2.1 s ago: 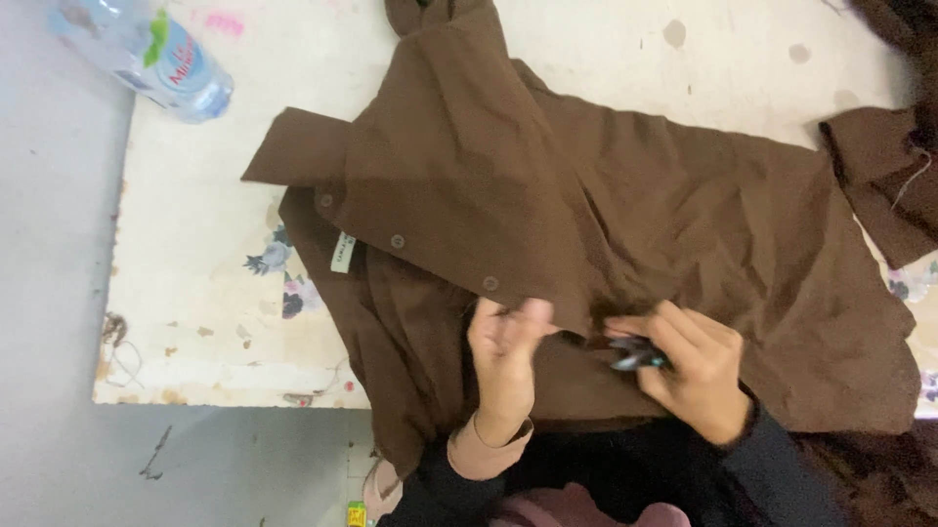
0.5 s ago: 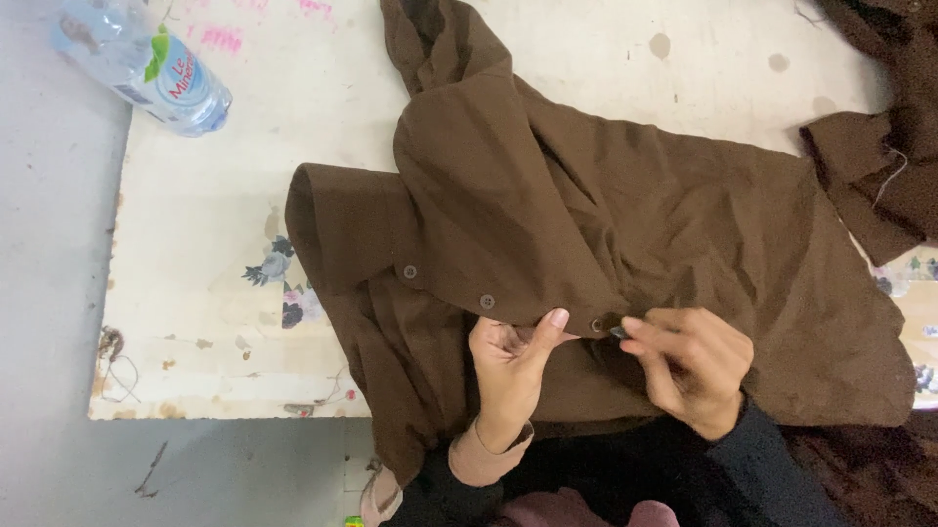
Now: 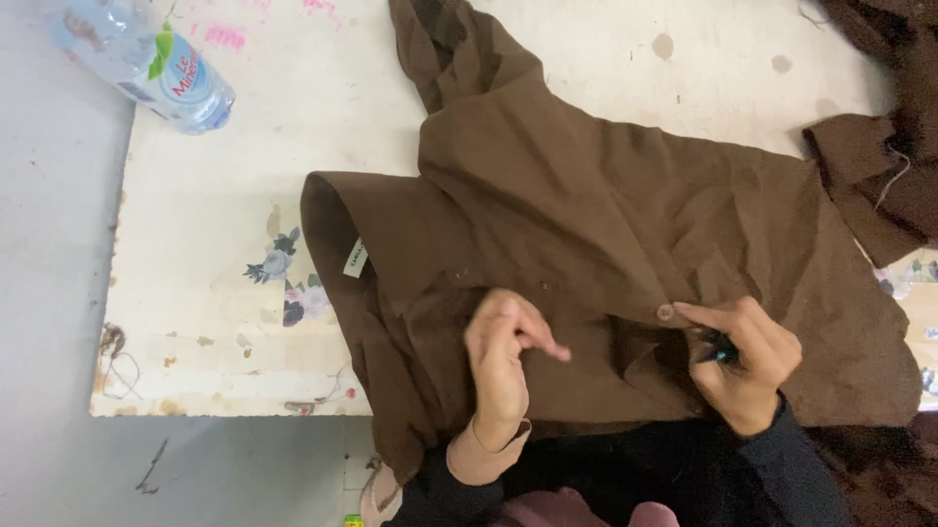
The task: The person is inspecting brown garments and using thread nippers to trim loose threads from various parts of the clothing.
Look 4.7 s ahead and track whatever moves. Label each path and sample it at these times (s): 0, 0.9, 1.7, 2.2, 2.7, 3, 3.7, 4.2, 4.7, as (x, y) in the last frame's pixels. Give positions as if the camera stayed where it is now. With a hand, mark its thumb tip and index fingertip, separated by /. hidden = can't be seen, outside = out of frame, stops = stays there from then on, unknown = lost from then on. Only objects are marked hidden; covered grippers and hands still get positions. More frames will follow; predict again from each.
brown button-up shirt: (594, 271) (625, 268) (617, 270) (604, 264) (610, 262) (609, 276) (604, 303) (880, 229) (665, 252)
black thread nippers: (718, 348) (629, 332) (652, 350) (646, 335) (610, 353) (775, 302) (857, 286) hidden hidden
left hand: (515, 307)/(539, 332) (563, 317)/(542, 354) (568, 323)/(516, 359) (573, 322)/(569, 315) (581, 340)/(585, 332) (459, 375)/(435, 347) (475, 373)/(398, 309) outside outside
right hand: (710, 325)/(679, 311) (624, 333)/(639, 312) (611, 346)/(635, 318) (595, 343)/(623, 296) (575, 364)/(597, 318) (748, 274)/(762, 251) (826, 275)/(829, 271) unknown

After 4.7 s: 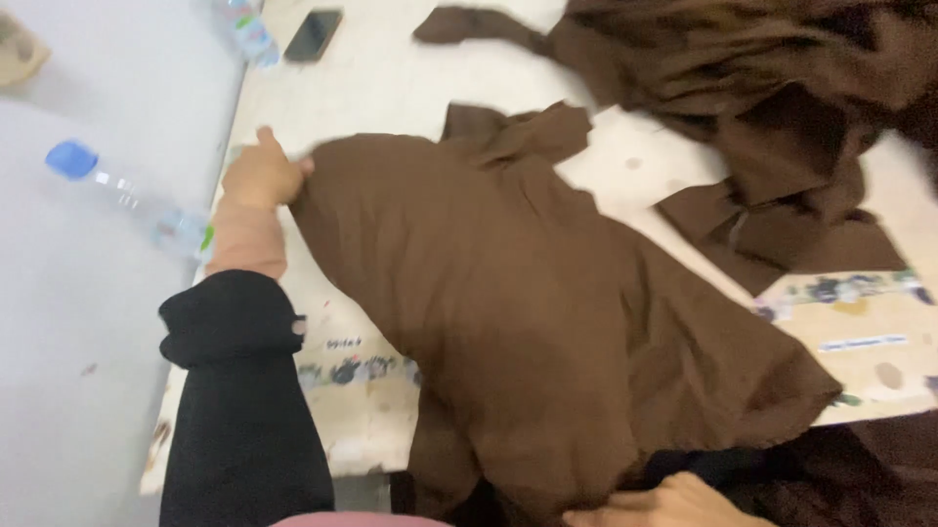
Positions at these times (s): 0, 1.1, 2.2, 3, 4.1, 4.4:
brown button-up shirt: (535, 307) (492, 252) (485, 260) (500, 241) (489, 231) (489, 229)
black thread nippers: hidden (536, 206) (563, 213) (599, 243) (576, 256) (568, 273)
left hand: (310, 160)/(264, 134) (386, 183)/(368, 166) (139, 298)/(152, 286) (420, 245)/(441, 244) (512, 288)/(497, 307) (495, 279)/(509, 300)
right hand: outside/(568, 514) (547, 209)/(525, 183) (571, 222)/(551, 195) (551, 252)/(562, 265) (534, 260)/(526, 231) (533, 275)/(529, 285)

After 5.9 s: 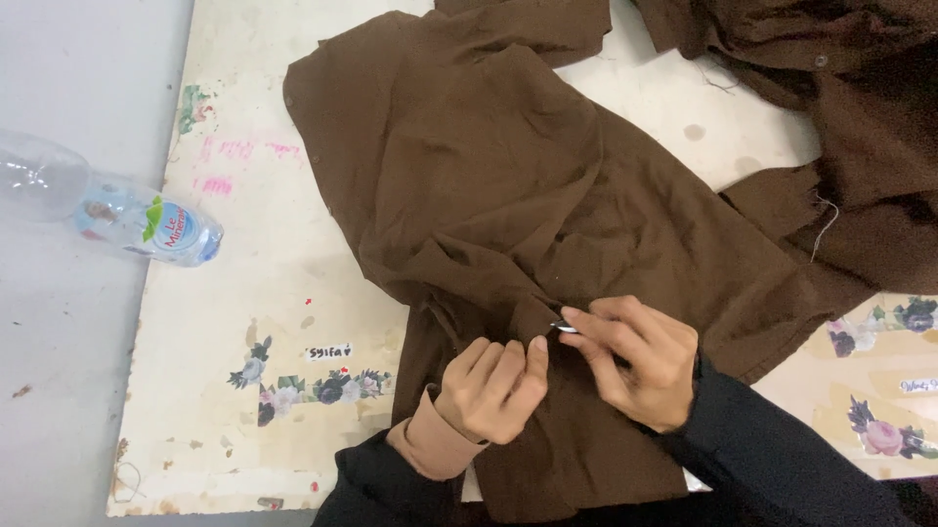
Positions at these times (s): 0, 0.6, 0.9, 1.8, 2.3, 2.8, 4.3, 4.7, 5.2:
brown button-up shirt: (520, 249) (539, 256) (542, 252) (567, 275) (548, 313) (531, 288) (516, 249) (512, 250) (497, 252)
black thread nippers: (569, 328) (644, 293) (624, 341) (654, 259) (781, 229) (905, 220) (794, 277) (783, 249) (746, 283)
left hand: (544, 341)/(535, 355) (514, 305)/(495, 332) (528, 308)/(510, 327) (490, 433)/(504, 427) outside (336, 347)/(332, 342) (512, 335)/(496, 383) (391, 255)/(418, 278) (384, 252)/(359, 295)
right hand: (569, 329)/(569, 314) (599, 275)/(589, 268) (611, 308)/(584, 313) (646, 262)/(619, 229) (766, 195)/(767, 168) (810, 257)/(802, 234) (779, 251)/(760, 244) (717, 257)/(716, 244) (701, 294)/(703, 305)

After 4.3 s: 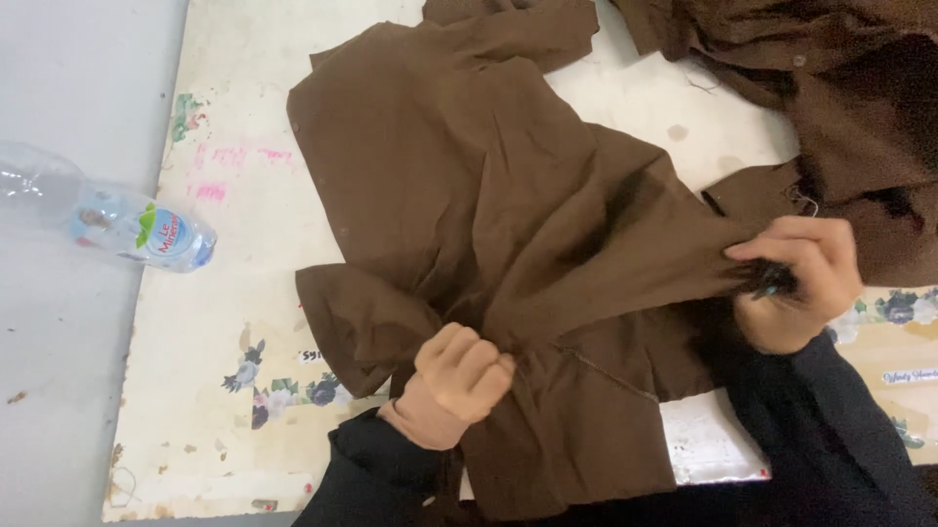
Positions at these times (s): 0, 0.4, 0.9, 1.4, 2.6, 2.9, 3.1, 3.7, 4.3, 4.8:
brown button-up shirt: (498, 256) (494, 257) (479, 259) (475, 265) (472, 263) (471, 263) (475, 263) (511, 270) (487, 249) (471, 260)
black thread nippers: (769, 280) (760, 253) (724, 286) (627, 319) (664, 312) (664, 318) (647, 297) (841, 239) (796, 258) (822, 277)
left hand: (495, 341)/(479, 389) (373, 265)/(402, 287) (369, 261)/(343, 304) (481, 308)/(509, 312) (456, 283)/(451, 303) (458, 282)/(459, 286) (458, 331)/(435, 347) (509, 338)/(496, 342) (341, 259)/(355, 270) (305, 257)/(291, 321)
right hand: (755, 255)/(736, 248) (697, 261)/(695, 248) (681, 298)/(684, 308) (579, 336)/(575, 332) (615, 321)/(638, 339) (611, 357)/(620, 345) (613, 304)/(607, 277) (828, 237)/(830, 181) (745, 261)/(741, 236) (775, 277)/(761, 314)

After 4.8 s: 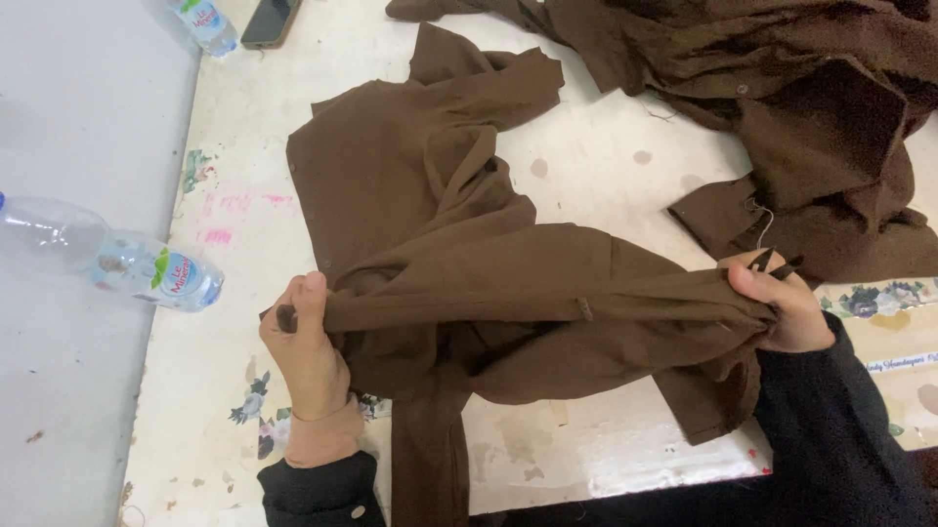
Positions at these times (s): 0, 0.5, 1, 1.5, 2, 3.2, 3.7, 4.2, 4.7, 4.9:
brown button-up shirt: (462, 271) (451, 280) (442, 269) (433, 272) (432, 273) (427, 270) (433, 258) (418, 259) (423, 244) (416, 250)
black thread nippers: (774, 266) (729, 276) (576, 377) (645, 282) (561, 340) (662, 272) (654, 269) (619, 301) (668, 274) (728, 262)
left hand: (316, 275)/(304, 334) (548, 343)/(540, 364) (538, 344)/(559, 335) (515, 334)/(522, 365) (522, 340)/(537, 360) (431, 310)/(436, 345) (445, 340)/(428, 364) (523, 350)/(486, 320) (467, 353)/(472, 349) (461, 361)/(473, 362)
right hand: (733, 270)/(728, 306) (683, 282)/(725, 303) (554, 338)/(539, 324) (605, 276)/(603, 308) (550, 356)/(549, 328) (617, 279)/(600, 276) (637, 242)/(639, 250) (579, 337)/(576, 283) (658, 253)/(636, 230) (709, 238)/(683, 229)

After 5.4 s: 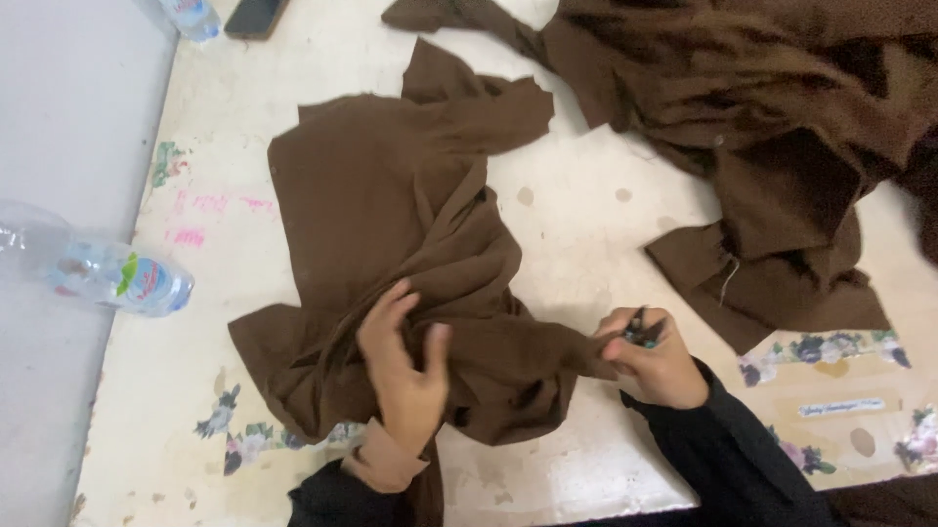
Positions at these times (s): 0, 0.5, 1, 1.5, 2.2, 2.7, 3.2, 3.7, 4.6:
brown button-up shirt: (418, 278) (419, 285) (450, 287) (451, 310) (539, 453) hidden (523, 482) (480, 376) (481, 382)
black thread nippers: (642, 331) (622, 331) (765, 279) hidden hidden hidden hidden (632, 287) (646, 281)
left hand: (438, 325)/(415, 299) (533, 382)/(518, 396) (467, 357)/(441, 280) (309, 402)/(304, 389) outside unknown
right hand: (605, 348)/(637, 368) (582, 322)/(568, 339) (726, 247)/(744, 277) outside (872, 382)/(864, 316) unknown

